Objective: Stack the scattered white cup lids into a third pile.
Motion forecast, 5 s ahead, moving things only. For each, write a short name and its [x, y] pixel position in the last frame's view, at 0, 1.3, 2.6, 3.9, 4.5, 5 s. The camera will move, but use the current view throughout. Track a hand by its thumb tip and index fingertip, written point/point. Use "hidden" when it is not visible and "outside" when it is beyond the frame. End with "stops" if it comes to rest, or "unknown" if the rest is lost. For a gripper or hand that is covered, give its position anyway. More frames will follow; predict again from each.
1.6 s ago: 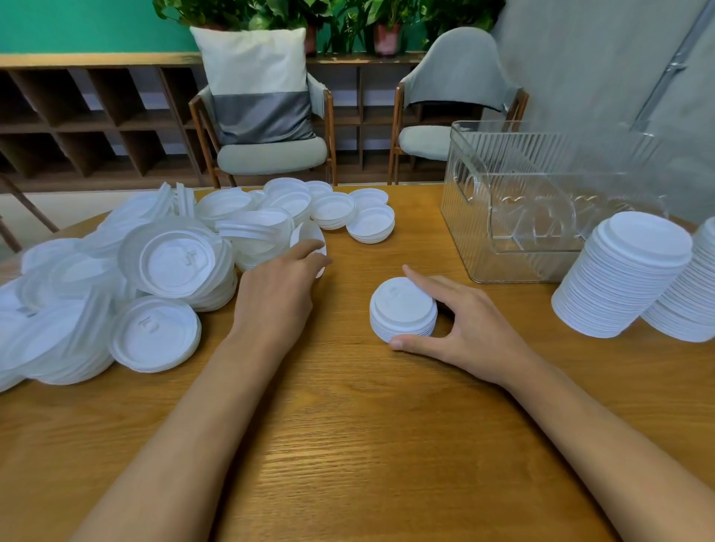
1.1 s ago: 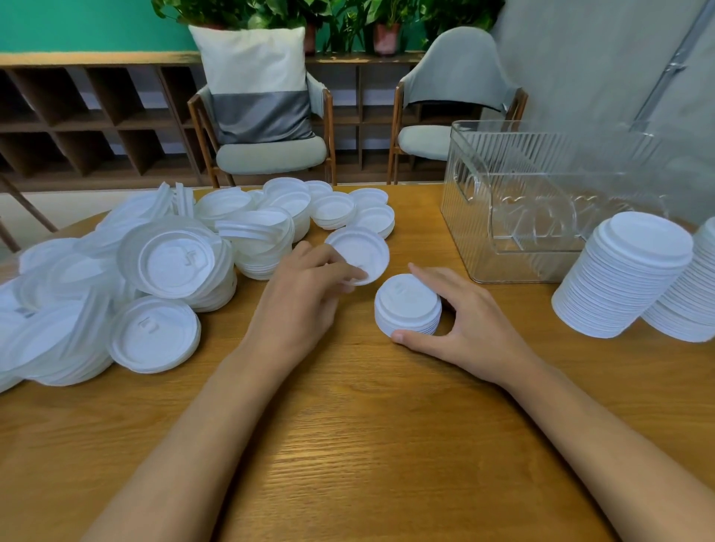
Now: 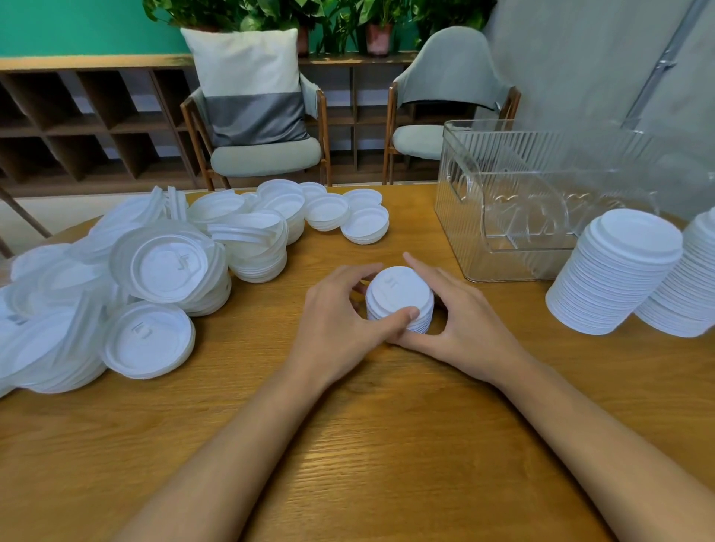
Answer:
growing stack of white cup lids: [400, 307] [411, 294] [401, 308] [400, 308] [406, 303] [406, 301]
white cup lid: [399, 292] [411, 283] hidden hidden hidden hidden
white cup lid: [364, 220] [371, 222] [399, 295] [400, 294] [405, 291] [406, 289]
left hand: [412, 312]/[386, 265] [363, 238]/[370, 219] [402, 314]/[400, 260] [418, 314]/[385, 274] [343, 298]/[355, 276] [352, 276]/[336, 231]
right hand: [388, 336]/[404, 253] [398, 314]/[421, 247] [390, 334]/[397, 261] [389, 341]/[401, 256] [394, 326]/[408, 255] [394, 321]/[409, 255]

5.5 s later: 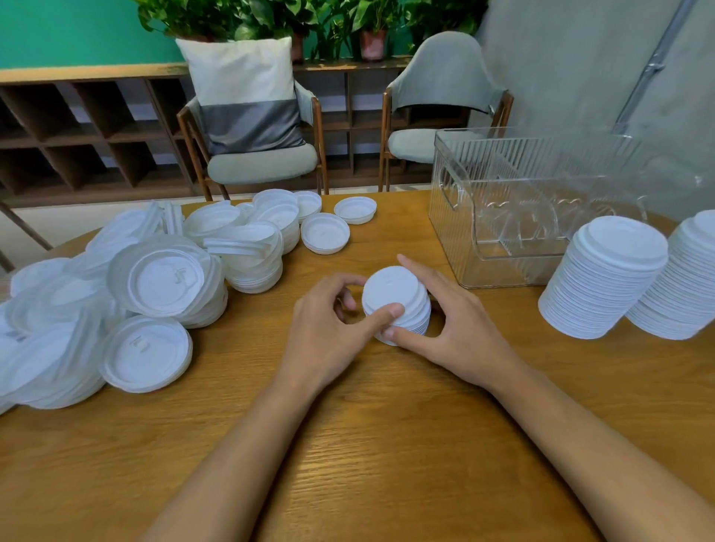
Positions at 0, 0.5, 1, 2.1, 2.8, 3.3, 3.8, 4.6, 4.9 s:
white cup lid: [325, 231] [325, 231] [325, 231] [339, 271] [379, 272] [387, 297] [392, 299] [394, 300] [399, 296]
left hand: [396, 307]/[373, 282] [405, 314]/[380, 269] [382, 290]/[380, 281] [336, 295]/[336, 286] [368, 275]/[355, 248] [384, 317]/[389, 262] [422, 313]/[386, 277] [407, 315]/[386, 277] [356, 309]/[349, 290]
right hand: [387, 332]/[400, 256] [382, 340]/[400, 254] [384, 338]/[395, 263] [389, 326]/[402, 259] [388, 326]/[405, 246] [387, 333]/[393, 264] [385, 341]/[391, 268] [385, 344]/[394, 265] [391, 333]/[404, 258]

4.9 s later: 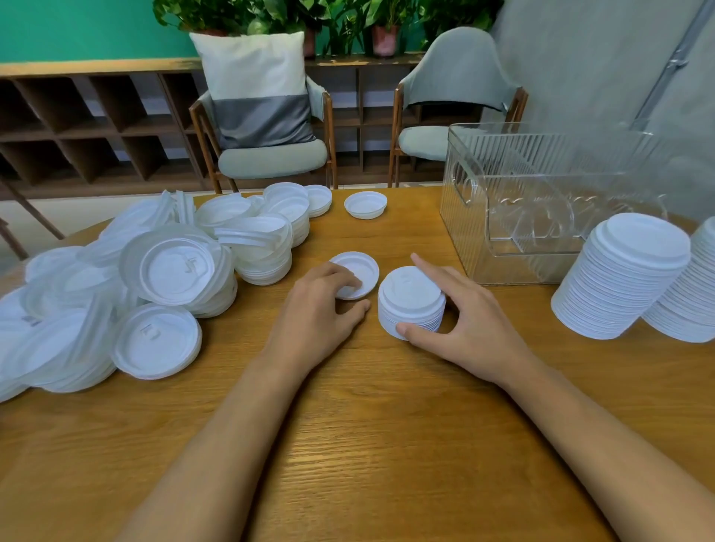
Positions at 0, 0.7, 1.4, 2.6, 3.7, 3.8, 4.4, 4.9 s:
growing stack of white cup lids: [411, 305] [415, 303] [411, 311] [409, 309] [424, 288] [425, 288] [416, 299] [405, 311]
white cup lid: [353, 275] [360, 259] [405, 286] [409, 289] [426, 272] [426, 271] [417, 284] hidden
white cup lid: [365, 204] [365, 204] [365, 204] [365, 204] [368, 207] [370, 214] [367, 257] [403, 286]
left hand: [365, 303]/[358, 284] [367, 270]/[353, 223] [402, 307]/[396, 256] [430, 309]/[395, 270] [364, 219]/[370, 203] [364, 224]/[372, 210] [340, 269]/[339, 234] [411, 296]/[390, 261]
right hand: [401, 328]/[415, 252] [400, 321]/[420, 242] [396, 326]/[405, 257] [398, 335]/[413, 253] [407, 304]/[436, 240] [407, 303]/[436, 240] [399, 317]/[419, 243] [392, 327]/[403, 253]

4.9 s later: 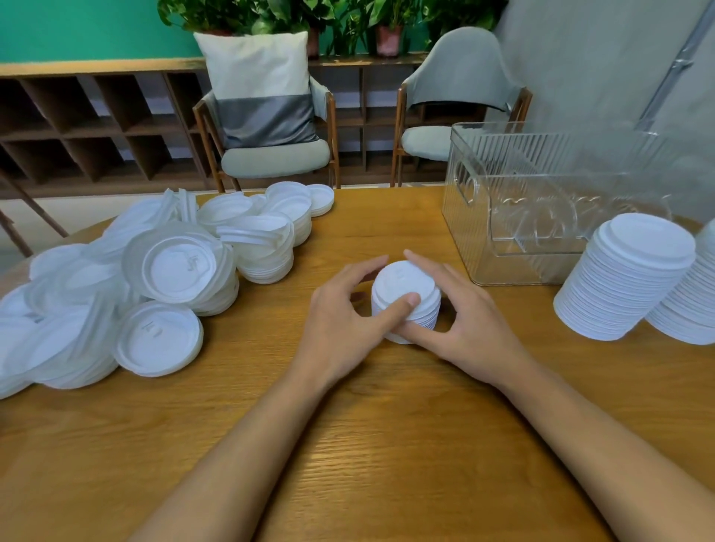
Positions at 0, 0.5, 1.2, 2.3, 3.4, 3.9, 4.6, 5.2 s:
white cup lid: [250, 234] [250, 234] [255, 229] [354, 256] [400, 290] [400, 293] [408, 285] hidden
white cup lid: hidden hidden hidden [338, 297] [338, 297] [338, 297] [345, 262] [395, 283]
left hand: [413, 295]/[392, 260] [415, 308]/[390, 265] [251, 254]/[261, 223] [328, 248]/[331, 238] [420, 314]/[391, 264] [425, 316]/[390, 271] [348, 278]/[342, 250] [405, 295]/[381, 262]

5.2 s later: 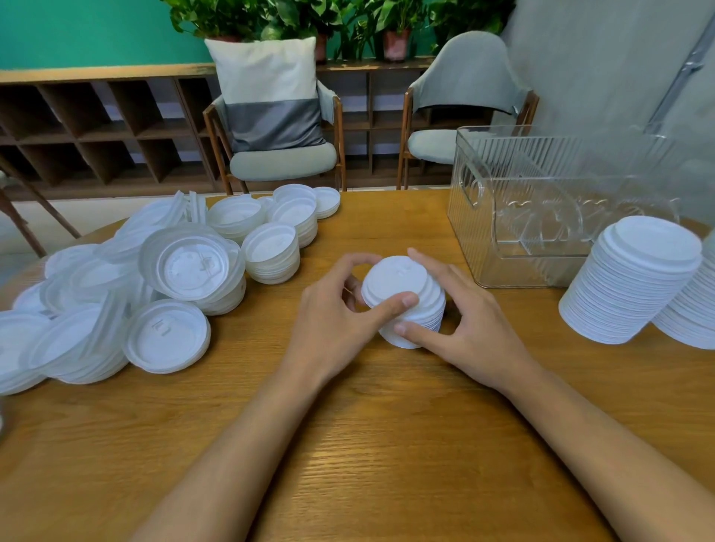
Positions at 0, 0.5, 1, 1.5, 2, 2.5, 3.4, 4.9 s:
white cup lid: [398, 283] [403, 288] [404, 292] [405, 293] [404, 291] [412, 289] hidden hidden
white cup lid: [269, 241] [269, 241] [269, 241] [268, 240] [348, 270] [359, 254] [407, 288] [408, 290]
white cup lid: hidden hidden hidden hidden [321, 256] [319, 262] [317, 275] [363, 254]
short stack of white cup lids: [273, 260] [273, 260] [273, 260] [274, 259] [290, 261] [267, 288] stops
left hand: [409, 296]/[385, 264] [406, 310]/[389, 252] [426, 312]/[392, 273] [299, 270]/[298, 239] [348, 297]/[368, 272] [354, 268]/[344, 222] [408, 309]/[393, 259] [325, 243]/[342, 229]

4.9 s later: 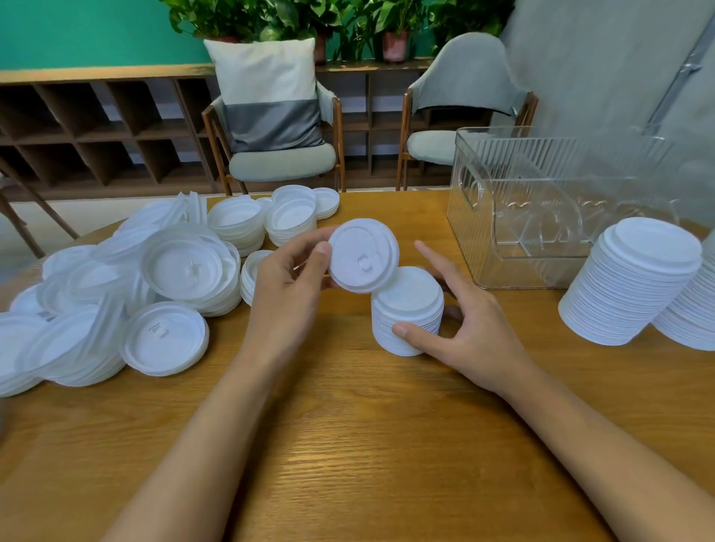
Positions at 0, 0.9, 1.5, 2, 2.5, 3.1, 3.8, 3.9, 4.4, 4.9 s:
growing stack of white cup lids: [408, 313] [404, 320] [404, 318] [404, 319] [404, 321] [374, 310] [364, 306] [366, 306] [356, 322] [352, 329]
white cup lid: [363, 256] [399, 290] [402, 290] [403, 293] [404, 297] [375, 288] [365, 284] [365, 285] hidden hidden
white cup lid: [264, 272] [264, 272] [264, 272] [264, 272] [264, 272] [260, 275] [287, 272] [291, 266] [334, 288] [320, 294]
short stack of white cup lids: [257, 287] [257, 287] [257, 287] [257, 287] [257, 287] [257, 287] [274, 282] stops
left hand: [325, 244]/[341, 231] [394, 315]/[394, 244] [411, 312]/[374, 230] [419, 317]/[381, 236] [425, 323]/[394, 247] [282, 310]/[289, 291] [302, 297]/[301, 280] [297, 280]/[296, 258] [318, 281]/[329, 274] [360, 311]/[333, 263]
right hand: [397, 331]/[417, 244] [396, 330]/[401, 270] [395, 333]/[405, 261] [398, 340]/[406, 258] [402, 349]/[410, 264] [365, 333]/[374, 256] [352, 330]/[363, 259] [350, 328]/[365, 259] [343, 334]/[355, 254] [338, 343]/[347, 261]

